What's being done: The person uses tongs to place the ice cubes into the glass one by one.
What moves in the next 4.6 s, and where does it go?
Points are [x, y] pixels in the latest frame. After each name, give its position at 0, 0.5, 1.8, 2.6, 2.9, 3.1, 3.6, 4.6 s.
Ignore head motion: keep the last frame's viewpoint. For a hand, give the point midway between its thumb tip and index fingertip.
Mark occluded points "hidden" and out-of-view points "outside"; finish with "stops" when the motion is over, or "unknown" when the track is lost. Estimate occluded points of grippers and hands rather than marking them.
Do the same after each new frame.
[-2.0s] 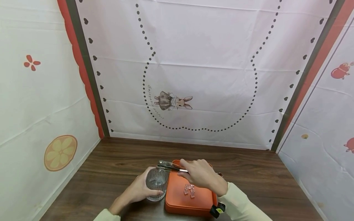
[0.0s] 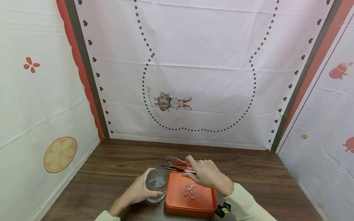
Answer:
metal tongs: [181, 168] [193, 169] [201, 174] [198, 177] [198, 177] [198, 177] [196, 177] [195, 173]
clear ice cube: hidden [191, 176] [191, 176] [189, 176] [188, 176] [187, 176] [185, 175] [183, 169]
right hand: [177, 168] [190, 170] [197, 174] [194, 177] [194, 178] [194, 177] [192, 177] [192, 174]

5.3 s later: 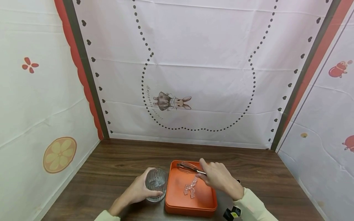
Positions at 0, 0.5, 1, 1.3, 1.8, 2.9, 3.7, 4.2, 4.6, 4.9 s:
metal tongs: [194, 169] [191, 168] [178, 169] [175, 170] [174, 170] [178, 171] [194, 172] [196, 174] [194, 176] [193, 176]
clear ice cube: [181, 166] [178, 164] [164, 166] [161, 167] [159, 168] hidden hidden hidden hidden hidden
right hand: [192, 172] [189, 170] [178, 172] [174, 172] [172, 173] [177, 173] [190, 171] [192, 172] [190, 172] [189, 175]

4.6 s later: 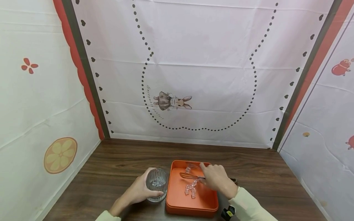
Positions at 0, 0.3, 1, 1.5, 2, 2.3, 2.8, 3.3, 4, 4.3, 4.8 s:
metal tongs: [195, 176] [193, 176] [192, 176] [191, 177] [191, 177] [190, 179] [189, 182] [190, 181] [192, 175] [192, 173] [189, 171]
clear ice cube: [188, 169] [187, 170] [185, 172] [183, 173] [182, 173] [181, 175] [180, 178] [180, 177] [180, 171] [179, 168] [175, 166]
right hand: [191, 172] [190, 175] [190, 178] [189, 179] [189, 181] [187, 183] [186, 186] [187, 185] [189, 179] stops

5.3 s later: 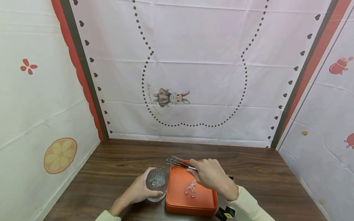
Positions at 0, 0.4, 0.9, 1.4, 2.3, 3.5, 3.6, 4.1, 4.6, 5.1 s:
metal tongs: [184, 165] [179, 165] [176, 167] [174, 168] [187, 168] [205, 176] stops
clear ice cube: [170, 161] [164, 162] [161, 163] [159, 165] hidden hidden hidden hidden hidden hidden
right hand: [183, 170] [177, 170] [174, 170] [173, 173] [185, 171] [203, 175] [203, 176] [202, 178] [200, 180] [200, 180]

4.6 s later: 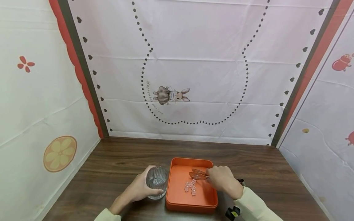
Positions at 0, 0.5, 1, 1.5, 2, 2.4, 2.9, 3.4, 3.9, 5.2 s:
metal tongs: [204, 176] [204, 176] [203, 176] [203, 175] [201, 172] [201, 169] [200, 167] [196, 165] [189, 165] [174, 166]
clear ice cube: [196, 176] [196, 176] [196, 176] [195, 175] [192, 170] [191, 166] [190, 163] [185, 161] [177, 160] [161, 163]
right hand: [200, 178] [200, 179] [200, 179] [200, 178] [198, 175] [197, 172] [197, 170] [194, 169] [188, 170] [172, 170]

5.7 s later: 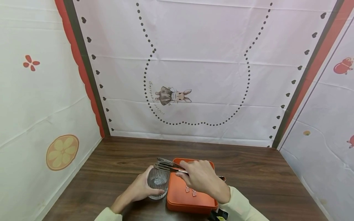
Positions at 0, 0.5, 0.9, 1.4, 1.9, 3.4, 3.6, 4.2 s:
metal tongs: [174, 168] [182, 169] [190, 168] [202, 171] [205, 174] [206, 180] stops
right hand: [173, 172] [178, 170] [188, 171] [200, 173] [203, 177] [204, 182] stops

